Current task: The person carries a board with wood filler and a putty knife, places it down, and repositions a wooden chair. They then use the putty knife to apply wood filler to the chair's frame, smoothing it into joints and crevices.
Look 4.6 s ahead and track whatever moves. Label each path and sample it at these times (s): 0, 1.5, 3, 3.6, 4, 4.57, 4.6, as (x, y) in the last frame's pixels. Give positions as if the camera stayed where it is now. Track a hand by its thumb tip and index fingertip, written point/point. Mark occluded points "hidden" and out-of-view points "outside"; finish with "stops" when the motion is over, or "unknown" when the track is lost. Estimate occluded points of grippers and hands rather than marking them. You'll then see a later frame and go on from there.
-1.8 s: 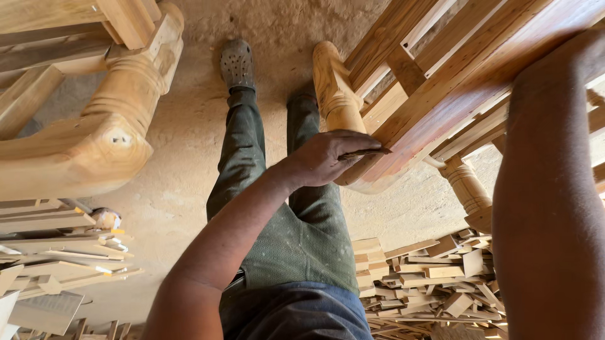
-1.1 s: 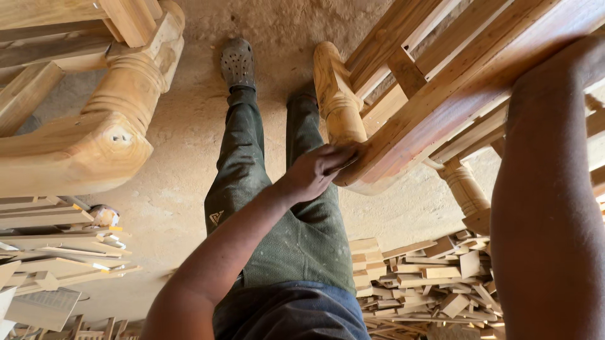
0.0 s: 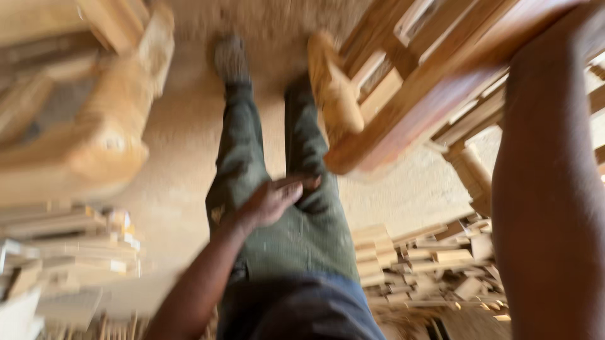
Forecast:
small putty scraper blade: (304, 183) (425, 69) (424, 51) (367, 92) (386, 86) (415, 75) (415, 76)
flat board with reddish wood filler: hidden outside outside outside (578, 5) (578, 10) (579, 12)
left hand: (307, 188)/(319, 179) (424, 78)/(447, 54) (426, 60)/(449, 45) (375, 103)/(391, 92) (412, 107)/(425, 83) (379, 102)/(408, 99) (380, 101)/(407, 99)
right hand: outside (574, 11)/(558, 2) (566, 12)/outside (568, 15)/(559, 1) (569, 11)/(565, 0) (562, 17)/(559, 2) (561, 19)/(559, 5)

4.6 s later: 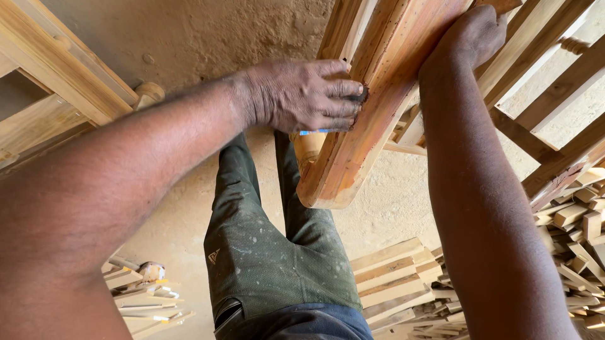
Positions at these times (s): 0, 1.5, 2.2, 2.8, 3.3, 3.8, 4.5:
small putty scraper blade: (348, 102) hidden (318, 146) (291, 198) (299, 226) (326, 211) (330, 221)
flat board with reddish wood filler: (501, 5) hidden hidden hidden (442, 93) (386, 144) (368, 162)
left hand: (321, 131)/(348, 123) (349, 141)/(354, 113) (320, 152)/(334, 141) (299, 204)/(307, 187) (304, 229)/(305, 212) (322, 209)/(322, 196) (329, 213)/(328, 196)
right hand: (484, 16)/(482, 2) (482, 14)/(479, 8) (491, 9)/(490, 9) (476, 15)/(467, 14) (448, 106)/(442, 93) (397, 150)/(401, 139) (376, 171)/(376, 161)

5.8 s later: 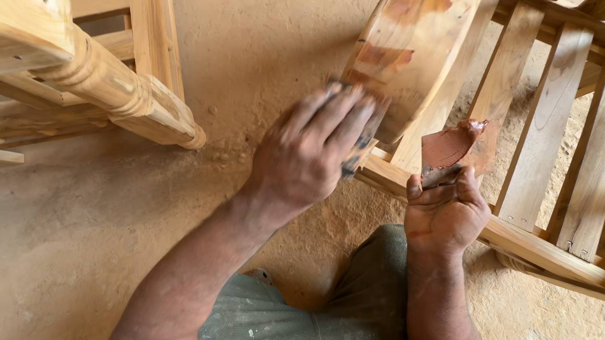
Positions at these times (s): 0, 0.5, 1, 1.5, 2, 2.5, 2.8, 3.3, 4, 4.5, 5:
small putty scraper blade: (364, 137) (339, 151) (302, 145) (287, 148) (312, 162) (323, 180) (295, 64) (300, 65) outside outside outside
flat board with reddish wood filler: (458, 151) (453, 153) (468, 151) (472, 158) (372, 185) (371, 191) (401, 170) (415, 166) (433, 166) (507, 66) (523, 74)
left hand: (352, 129)/(361, 102) (336, 122)/(355, 100) (308, 143)/(315, 129) (275, 150)/(292, 137) (290, 183)/(296, 156) (305, 189)/(326, 179) (294, 78)/(305, 46) (309, 78)/(322, 58) outside outside outside
right hand: (474, 170)/(463, 161) (471, 172)/(459, 162) (484, 174)/(471, 168) (488, 180)/(472, 167) (390, 193)/(382, 169) (385, 193)/(380, 164) (416, 179)/(418, 145) (429, 176)/(436, 143) (449, 179)/(452, 157) (498, 84)/(505, 79) (521, 84)/(538, 67)

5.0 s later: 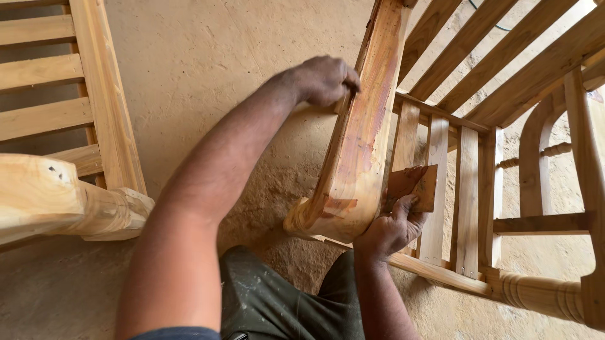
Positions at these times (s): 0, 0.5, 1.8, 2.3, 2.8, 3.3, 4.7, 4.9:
small putty scraper blade: (351, 87) (343, 73) (357, 13) (360, 48) (365, 57) (371, 66) (314, 161) (291, 202)
flat board with reddish wood filler: (410, 189) (417, 193) (437, 218) (437, 226) (430, 231) (428, 227) (414, 218) (406, 210)
left hand: (343, 91)/(356, 94) (339, 78)/(353, 73) (363, 2)/outside (363, 50)/(376, 46) (396, 27)/(399, 30) (367, 60)/(369, 65) (312, 166)/(326, 162) (291, 209)/(306, 201)
right hand: (410, 196)/(417, 184) (417, 198)/(423, 187) (436, 229)/(450, 223) (427, 227)/(440, 221) (428, 236)/(440, 230) (428, 239)/(439, 232) (405, 227)/(429, 224) (404, 219)/(416, 217)

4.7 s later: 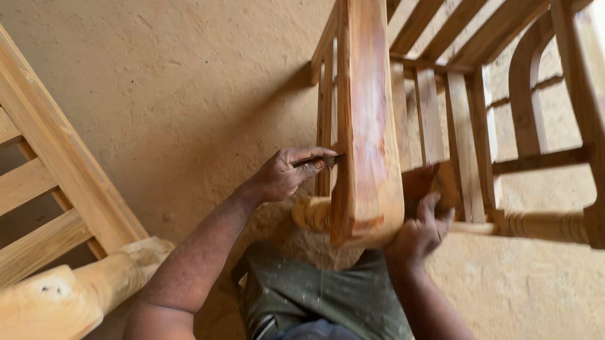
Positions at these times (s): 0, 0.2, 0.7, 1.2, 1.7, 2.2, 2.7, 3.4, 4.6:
small putty scraper blade: (320, 160) (309, 210) (286, 253) (305, 268) (384, 251) (344, 240) (315, 225) (328, 230) (325, 224)
flat board with reddish wood filler: (428, 190) (420, 185) (409, 165) (417, 187) (395, 227) (429, 199) (410, 178) (403, 177) (400, 167)
left hand: (319, 166)/(331, 157) (311, 217)/(323, 204) (282, 257)/(289, 243) (300, 278)/(297, 259) (381, 267)/(391, 253) (346, 243)/(348, 231) (312, 227)/(308, 219) (334, 227)/(333, 223) (326, 225)/(327, 218)
right hand: (422, 202)/(443, 192) (421, 196)/(429, 188) (411, 176)/(415, 164) (434, 196)/(420, 178) (406, 226)/(396, 217) (443, 208)/(438, 194) (435, 186)/(416, 175) (443, 188)/(415, 173) (423, 174)/(409, 158)

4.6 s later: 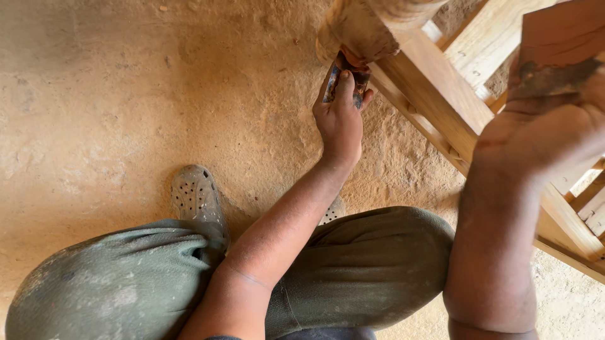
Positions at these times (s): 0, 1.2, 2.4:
flat board with reddish wood filler: (565, 49) (540, 56) (545, 50)
left hand: (348, 77)/(357, 71) (346, 76)/(353, 67) (361, 74)/(362, 50)
right hand: (604, 83)/(603, 42) (561, 70)/(578, 63) (566, 67)/(583, 62)

